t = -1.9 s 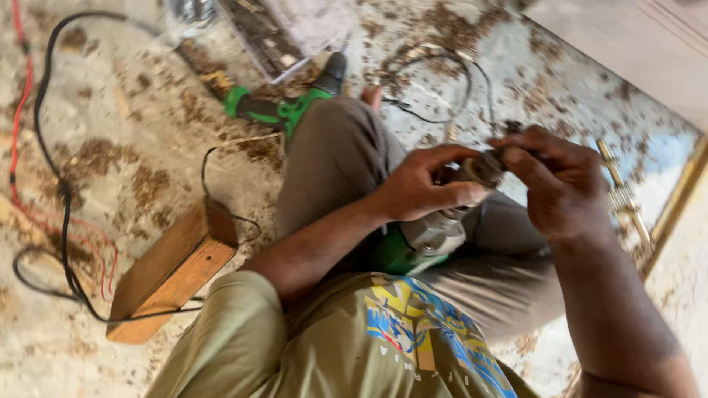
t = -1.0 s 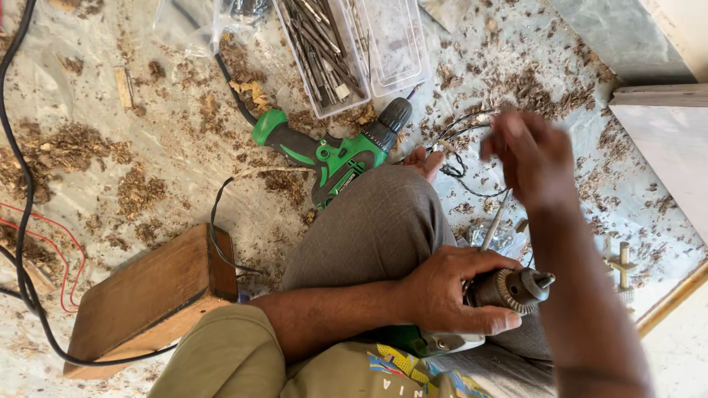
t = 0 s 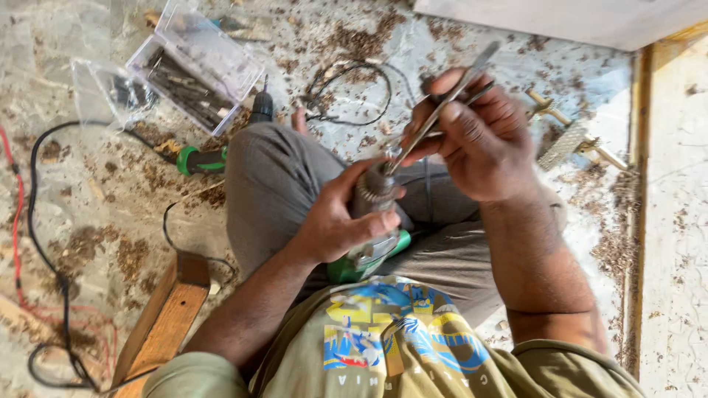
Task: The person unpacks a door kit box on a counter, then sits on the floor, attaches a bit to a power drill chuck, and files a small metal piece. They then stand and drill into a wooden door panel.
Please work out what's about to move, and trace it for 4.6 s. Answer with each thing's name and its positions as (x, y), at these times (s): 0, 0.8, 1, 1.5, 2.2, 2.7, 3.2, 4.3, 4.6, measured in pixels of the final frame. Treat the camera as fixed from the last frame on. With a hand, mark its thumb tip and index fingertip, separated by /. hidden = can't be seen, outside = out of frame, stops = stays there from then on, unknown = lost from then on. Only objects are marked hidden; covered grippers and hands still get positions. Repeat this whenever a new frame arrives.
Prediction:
green and silver power drill with keyed chuck: (371, 238) (383, 223) (381, 221) (381, 220) (381, 234) (385, 221) (358, 241) (379, 234) (378, 243)
long flat-tipped drill bit: (442, 107) (464, 119) (458, 118) (440, 111) (459, 130) (459, 150) (420, 122) (410, 145) (387, 130)
dark metal chuck key: (459, 94) (483, 114) (476, 114) (457, 100) (468, 114) (455, 119) (458, 133) (407, 209) (404, 213)
left hand: (390, 225)/(387, 167) (410, 246)/(392, 182) (415, 240)/(385, 180) (416, 244)/(387, 175) (391, 222)/(398, 158) (419, 248)/(398, 189) (377, 194)/(384, 160) (406, 221)/(387, 175) (389, 204)/(384, 159)
right hand: (455, 109)/(438, 85) (470, 135)/(456, 110) (464, 126)/(453, 100) (447, 119)/(440, 96) (468, 144)/(466, 122) (441, 174)/(444, 158) (452, 170)/(446, 157) (397, 247)/(402, 220) (397, 261)/(400, 233)

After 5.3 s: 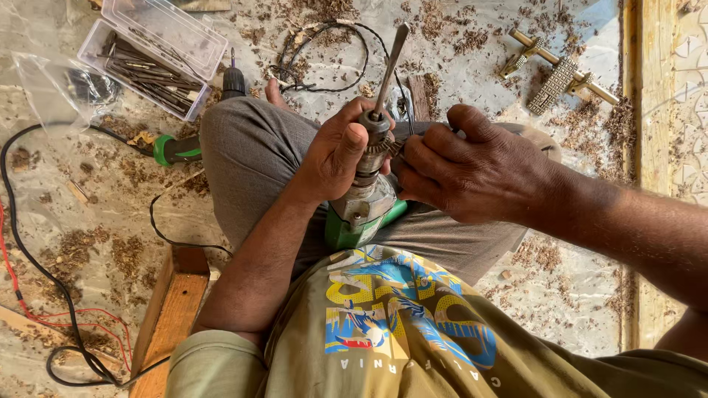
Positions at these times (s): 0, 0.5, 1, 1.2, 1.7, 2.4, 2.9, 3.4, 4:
green and silver power drill with keyed chuck: (363, 199) (363, 207) (347, 224) (347, 222) (347, 199) (349, 193) (375, 168) (336, 205) (304, 173)
long flat-tipped drill bit: (391, 69) (394, 78) (376, 110) (370, 107) (357, 46) (369, 54) (405, 81) (341, 68) (286, 69)
dark metal chuck key: (400, 147) hidden hidden hidden (426, 136) (391, 118) hidden hidden (199, 75)
left hand: (353, 133)/(388, 127) (398, 187)/(376, 121) (386, 203)/(369, 162) (379, 192)/(370, 157) (382, 127)/(356, 103) (350, 132)/(366, 113) (404, 169)/(383, 132) (345, 147)/(352, 115) (310, 134)/(311, 114)
right hand: (406, 185)/(398, 160) (431, 168)/(415, 152) (379, 211)/(392, 187) (363, 219)/(373, 200) (405, 192)/(431, 160) (408, 160)/(404, 141) (441, 185)/(437, 163) (374, 193)/(392, 165) (206, 81)/(212, 80)

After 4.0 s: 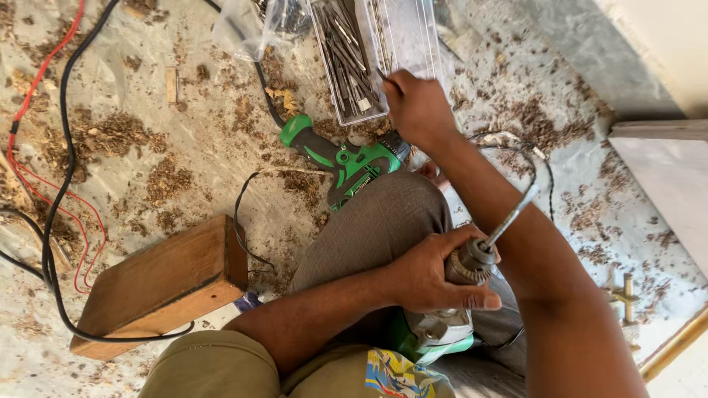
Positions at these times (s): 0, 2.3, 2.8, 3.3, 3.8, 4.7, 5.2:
green and silver power drill with keyed chuck: (445, 315) (477, 323) (459, 335) (458, 294) (404, 323) outside outside
long flat-tipped drill bit: (512, 216) hidden hidden hidden (449, 204) (601, 337) outside
metal file with yellow handle: hidden hidden outside outside (557, 232) (646, 363) outside
left hand: (493, 307)/(490, 264) outside outside outside (446, 287)/(459, 242) (593, 366)/(537, 360) outside
right hand: (387, 90)/(390, 88) (525, 335)/(507, 285) (504, 369)/(477, 301) (457, 306)/(467, 266) (374, 330)/(402, 282) outside/(625, 374) outside

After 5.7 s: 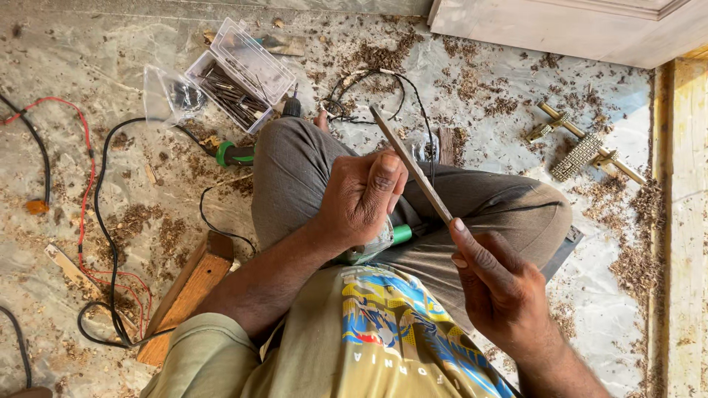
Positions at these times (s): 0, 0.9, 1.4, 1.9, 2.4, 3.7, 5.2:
green and silver power drill with keyed chuck: (376, 241) (383, 233) (379, 240) (383, 249) (387, 253) (385, 266) (382, 272)
long flat-tipped drill bit: hidden hidden (364, 148) (387, 163) hidden hidden hidden
metal file with yellow handle: (426, 188) (394, 154) (419, 199) (430, 168) (416, 182) (431, 201) (420, 209)
left hand: (389, 157)/(386, 199) (373, 149)/(379, 186) (367, 161)/(372, 193) (382, 172)/(385, 207) (381, 170)/(384, 206) (387, 185)/(389, 215) (385, 192)/(386, 223)
right hand: (458, 259)/(453, 220) (447, 243)/(439, 204) (449, 248)/(438, 207) (468, 241)/(471, 206) (461, 263)/(450, 219) (466, 271)/(450, 225) (459, 267)/(443, 222)

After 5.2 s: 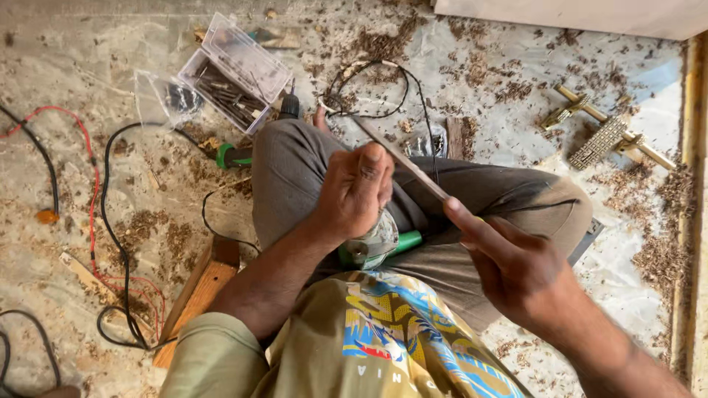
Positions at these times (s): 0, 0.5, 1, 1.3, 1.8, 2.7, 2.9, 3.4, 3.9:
green and silver power drill with keyed chuck: (376, 241) (385, 244) (383, 245) (395, 254) (389, 258) (396, 257) (396, 259) (399, 266) (411, 259)
long flat-tipped drill bit: hidden hidden hidden (394, 174) (412, 168) hidden hidden hidden (436, 225)
metal file with yellow handle: (415, 171) (397, 163) (427, 199) (386, 138) (463, 183) (403, 174) (436, 204) (392, 185) (579, 157)
left hand: (375, 153)/(381, 190) (379, 163)/(380, 201) (373, 169)/(379, 202) (381, 183)/(385, 214) (405, 179)/(402, 210) (400, 188)/(390, 222) (409, 198)/(395, 228) (388, 193)/(386, 224) (454, 254)/(431, 242)
right hand: (460, 234)/(440, 184) (469, 255)/(451, 206) (466, 258)/(447, 208) (464, 232)/(456, 182) (500, 259)/(497, 217) (476, 274)/(460, 221) (483, 280)/(465, 225) (468, 279)/(453, 222) (538, 224)/(576, 161)

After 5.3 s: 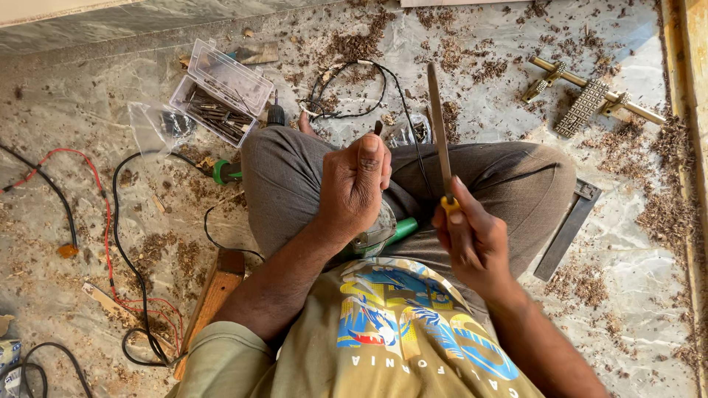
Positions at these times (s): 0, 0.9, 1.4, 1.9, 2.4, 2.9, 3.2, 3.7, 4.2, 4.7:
green and silver power drill with keyed chuck: (376, 229) (379, 243) (378, 242) (383, 247) (384, 258) (379, 258) (381, 259) (391, 270) (387, 275) (383, 276)
metal file with yellow handle: (441, 149) (426, 152) (427, 183) (384, 155) (455, 146) (457, 199) (424, 183) (393, 169) (457, 162) (450, 200)
left hand: (375, 140)/(383, 177) (398, 155)/(391, 193) (386, 162)/(386, 198) (383, 170)/(384, 204) (395, 177)/(389, 212) (401, 176)/(395, 206) (396, 176)/(393, 207) (394, 187)/(388, 218) (396, 188)/(391, 218) (405, 186)/(406, 217)
right hand: (452, 214)/(451, 178) (491, 255)/(476, 205) (472, 249)/(449, 191) (463, 256)/(445, 197) (520, 252)/(504, 199) (507, 278)/(485, 228) (481, 268)/(458, 209) (470, 279)/(451, 217) (509, 268)/(500, 215) (503, 292)/(489, 241)

